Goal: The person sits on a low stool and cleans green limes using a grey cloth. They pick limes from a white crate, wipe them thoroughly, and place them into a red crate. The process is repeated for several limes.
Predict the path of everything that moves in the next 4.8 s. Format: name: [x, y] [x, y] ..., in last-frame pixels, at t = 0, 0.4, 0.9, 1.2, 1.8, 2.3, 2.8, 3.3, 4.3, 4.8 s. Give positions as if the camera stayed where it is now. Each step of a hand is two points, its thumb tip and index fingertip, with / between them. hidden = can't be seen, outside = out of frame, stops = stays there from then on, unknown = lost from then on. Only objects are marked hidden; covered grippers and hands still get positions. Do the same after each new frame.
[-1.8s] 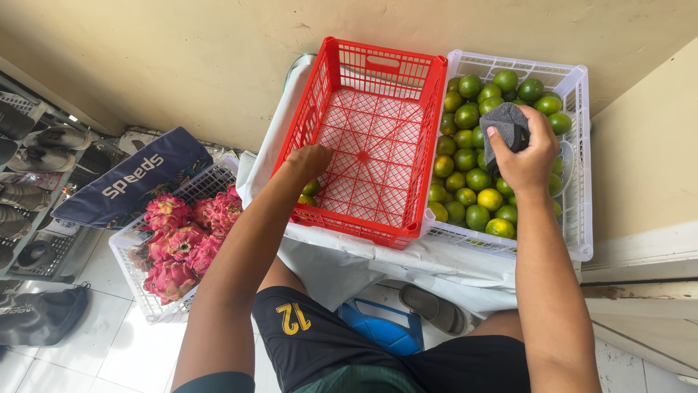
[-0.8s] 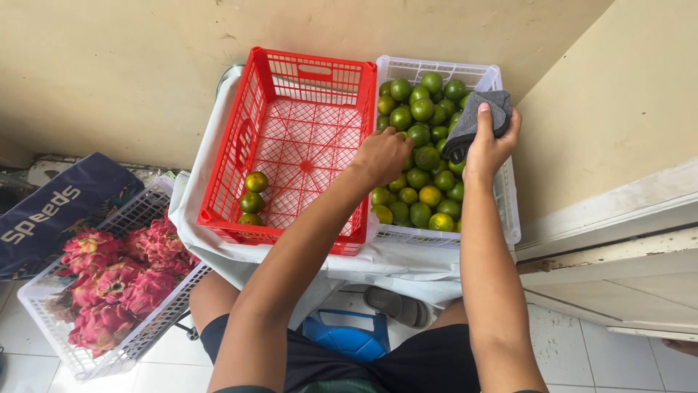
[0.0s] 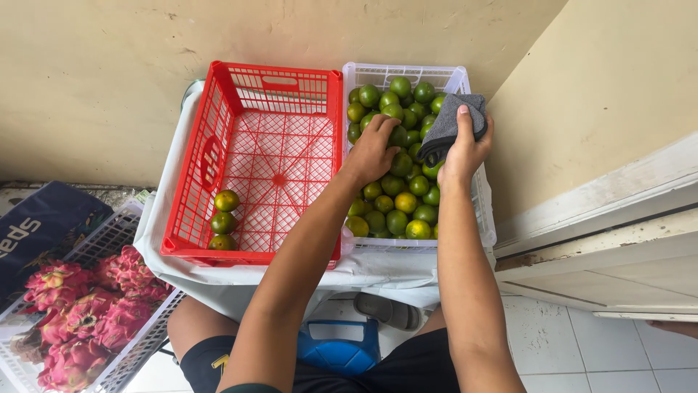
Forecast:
grey cloth: [449, 126] [435, 124] [401, 131] [403, 130] [402, 132] [394, 136] [390, 129] [383, 138] [404, 130] [407, 125]
green lime: [396, 135] [387, 127] [374, 124] [374, 124] [374, 125] [368, 127] [365, 134] [363, 134] [377, 127] [379, 130]
left hand: [396, 146]/[400, 122] [391, 126]/[390, 113] [372, 118]/[374, 119] [373, 120]/[368, 122] [375, 122]/[371, 120] [370, 121]/[375, 109] [359, 120]/[373, 117] [355, 118]/[366, 117] [385, 137]/[378, 109] [385, 145]/[382, 111]
right hand: [460, 103]/[473, 103] [436, 106]/[449, 100] [395, 134]/[408, 109] [392, 132]/[408, 108] [394, 133]/[408, 109] [386, 134]/[398, 109] [383, 131]/[396, 107] [377, 141]/[387, 117] [399, 127]/[412, 105] [401, 124]/[415, 105]

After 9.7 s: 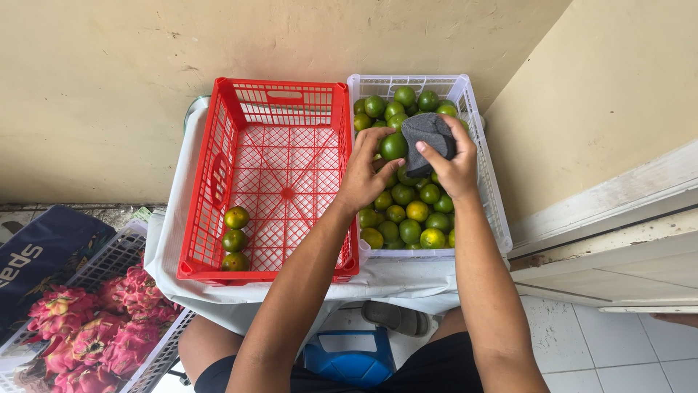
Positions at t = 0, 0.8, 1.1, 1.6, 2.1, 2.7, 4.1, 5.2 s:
grey cloth: [428, 140] [430, 140] [423, 142] [423, 147] [423, 143] [425, 142] [417, 141] [412, 143]
green lime: [394, 147] [397, 150] [391, 154] [390, 149] [393, 151] [390, 148] [385, 150] [378, 140]
left hand: [402, 159]/[393, 128] [398, 162]/[399, 133] [402, 161]/[392, 140] [401, 161]/[380, 132] [402, 165]/[386, 135] [390, 151]/[391, 131] [391, 150]/[377, 138] [378, 130]/[375, 131]
right hand: [416, 144]/[431, 117] [420, 141]/[434, 116] [413, 147]/[425, 120] [411, 153]/[423, 126] [414, 148]/[425, 122] [413, 144]/[429, 117] [407, 145]/[422, 119] [397, 153]/[418, 125]

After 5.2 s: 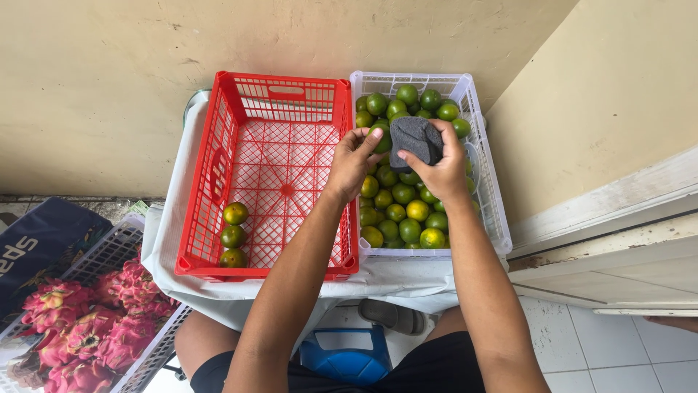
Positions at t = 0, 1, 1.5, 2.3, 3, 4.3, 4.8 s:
green lime: [381, 139] [388, 140] [395, 145] [396, 147] [397, 151] [392, 146] [398, 151]
left hand: [381, 128]/[377, 130] [390, 140]/[383, 126] [399, 153]/[393, 131] [402, 153]/[392, 130] [402, 167]/[390, 125] [397, 161]/[391, 130] [406, 166]/[399, 135]
right hand: [399, 152]/[422, 124] [408, 143]/[431, 120] [412, 140]/[436, 117] [412, 140]/[432, 117] [415, 142]/[426, 119] [407, 151]/[417, 127] [415, 144]/[427, 120]

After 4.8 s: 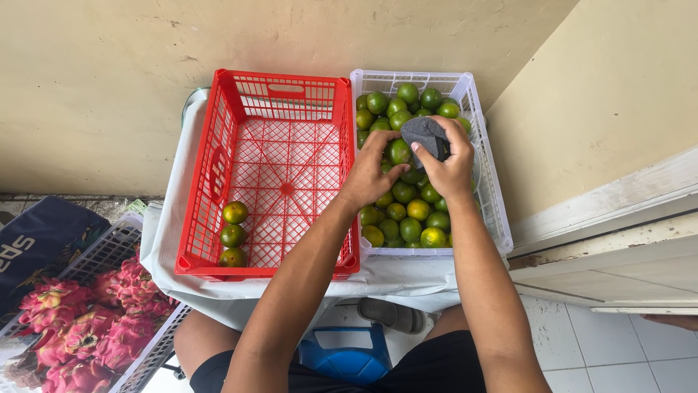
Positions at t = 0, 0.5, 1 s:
green lime: [399, 151] [392, 141] [389, 139]
left hand: [407, 166]/[400, 134] [400, 152]/[388, 124] [394, 143]/[387, 127]

